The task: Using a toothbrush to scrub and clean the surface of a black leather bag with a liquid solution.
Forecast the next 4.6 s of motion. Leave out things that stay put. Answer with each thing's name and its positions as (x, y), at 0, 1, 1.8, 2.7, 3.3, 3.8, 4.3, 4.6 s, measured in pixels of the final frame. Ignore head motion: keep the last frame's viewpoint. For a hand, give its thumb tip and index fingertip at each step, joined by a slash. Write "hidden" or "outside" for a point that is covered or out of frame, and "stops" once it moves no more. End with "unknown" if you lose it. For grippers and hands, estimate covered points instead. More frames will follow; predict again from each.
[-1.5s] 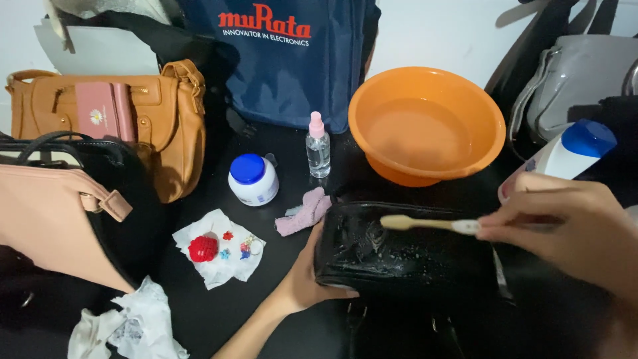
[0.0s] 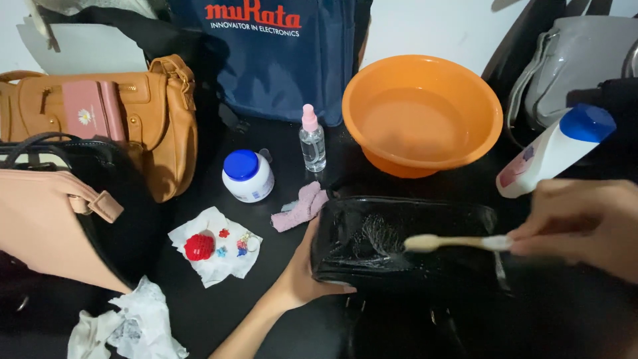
beige and white toothbrush: (480, 242) (494, 233) (522, 233) (453, 187) (404, 182) (430, 170) (496, 195) (514, 219)
right hand: (513, 253)/(504, 247) (533, 246)/(521, 238) (537, 216)/(575, 262) (467, 160)/(502, 185) (421, 150)/(451, 166) (443, 145)/(478, 169) (512, 170)/(512, 183) (531, 191)/(554, 200)

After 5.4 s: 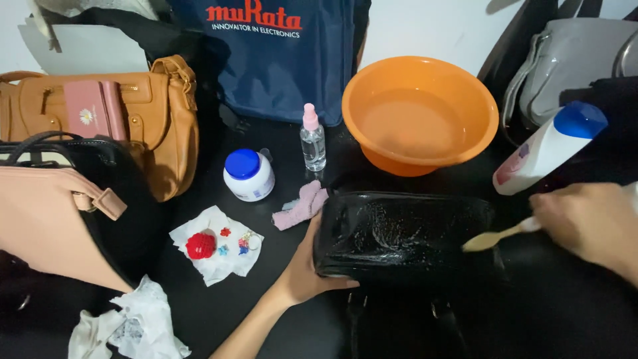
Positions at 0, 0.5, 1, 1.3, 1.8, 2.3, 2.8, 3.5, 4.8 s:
beige and white toothbrush: (522, 227) (478, 203) (430, 212) (408, 217) (388, 204) (403, 197) (421, 189) (408, 195) (484, 215)
right hand: (533, 213)/(542, 211) (503, 177)/(526, 188) (446, 172)/(476, 194) (423, 187)/(453, 192) (407, 165)/(441, 183) (434, 166)/(449, 175) (440, 157)/(475, 189) (427, 161)/(457, 184) (505, 190)/(517, 184)

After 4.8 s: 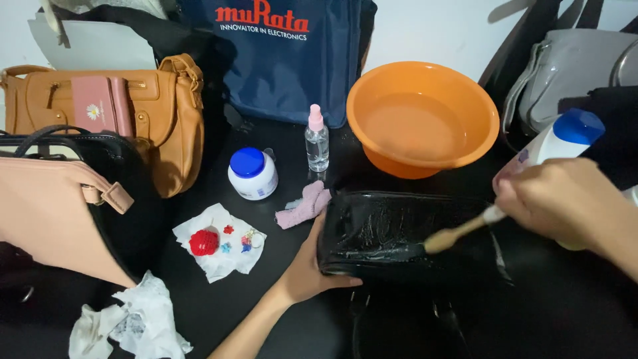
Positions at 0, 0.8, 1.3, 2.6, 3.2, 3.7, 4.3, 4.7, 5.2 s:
beige and white toothbrush: (484, 218) (534, 206) (523, 211) (521, 216) (501, 200) (465, 219) (453, 170) (455, 162) (410, 190)
right hand: (505, 194)/(517, 189) (543, 195)/(559, 207) (529, 215)/(534, 220) (539, 206)/(555, 208) (518, 190)/(545, 188) (485, 181)/(514, 201) (474, 143)/(501, 170) (485, 164)/(472, 157) (442, 199)/(423, 188)

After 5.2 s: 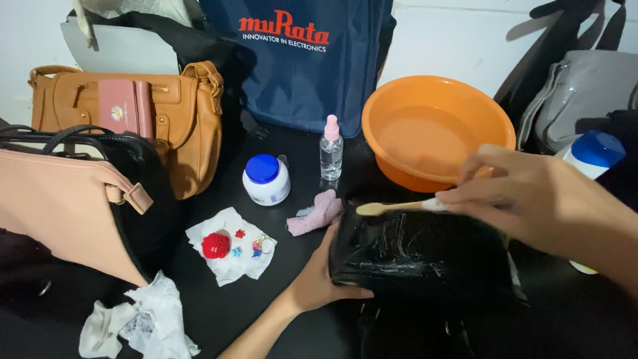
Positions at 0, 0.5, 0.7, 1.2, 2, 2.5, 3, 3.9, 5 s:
beige and white toothbrush: (424, 205) (399, 208) (394, 209) (441, 213) (432, 257) (481, 241) (452, 248) (439, 212) (461, 208)
right hand: (457, 217)/(437, 204) (439, 211)/(448, 212) (436, 208)/(445, 217) (476, 225)/(457, 210) (467, 261)/(448, 248) (513, 253)/(494, 234) (490, 250)/(464, 235) (468, 216)/(452, 209) (490, 215)/(483, 212)

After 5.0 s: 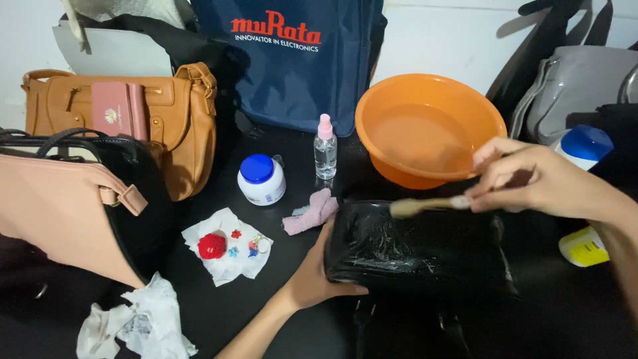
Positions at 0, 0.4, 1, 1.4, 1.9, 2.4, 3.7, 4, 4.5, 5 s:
beige and white toothbrush: (453, 202) (489, 212) (483, 136) (457, 153) (470, 142) (497, 177) (538, 258) (538, 254) (497, 232) (461, 214)
right hand: (482, 209)/(475, 207) (518, 218)/(507, 214) (514, 149)/(507, 136) (485, 148)/(477, 147) (503, 143)/(487, 141) (535, 199)/(518, 182) (568, 268)/(572, 270) (570, 261)/(571, 263) (539, 244)/(540, 245) (496, 227)/(503, 229)

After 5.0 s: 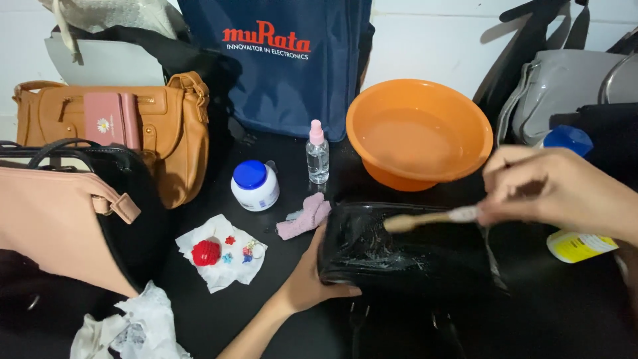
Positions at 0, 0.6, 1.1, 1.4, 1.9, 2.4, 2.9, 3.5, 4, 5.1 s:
beige and white toothbrush: (451, 215) (420, 208) (433, 249) (460, 257) (504, 261) (527, 291) (530, 242) (534, 245) (544, 255) (457, 234)
right hand: (484, 227)/(491, 229) (453, 217)/(450, 210) (470, 253)/(472, 251) (500, 268)/(504, 263) (541, 286)/(538, 276) (573, 312)/(566, 303) (565, 271)/(563, 265) (565, 270)/(561, 270) (576, 273)/(578, 268) (493, 238)/(499, 238)

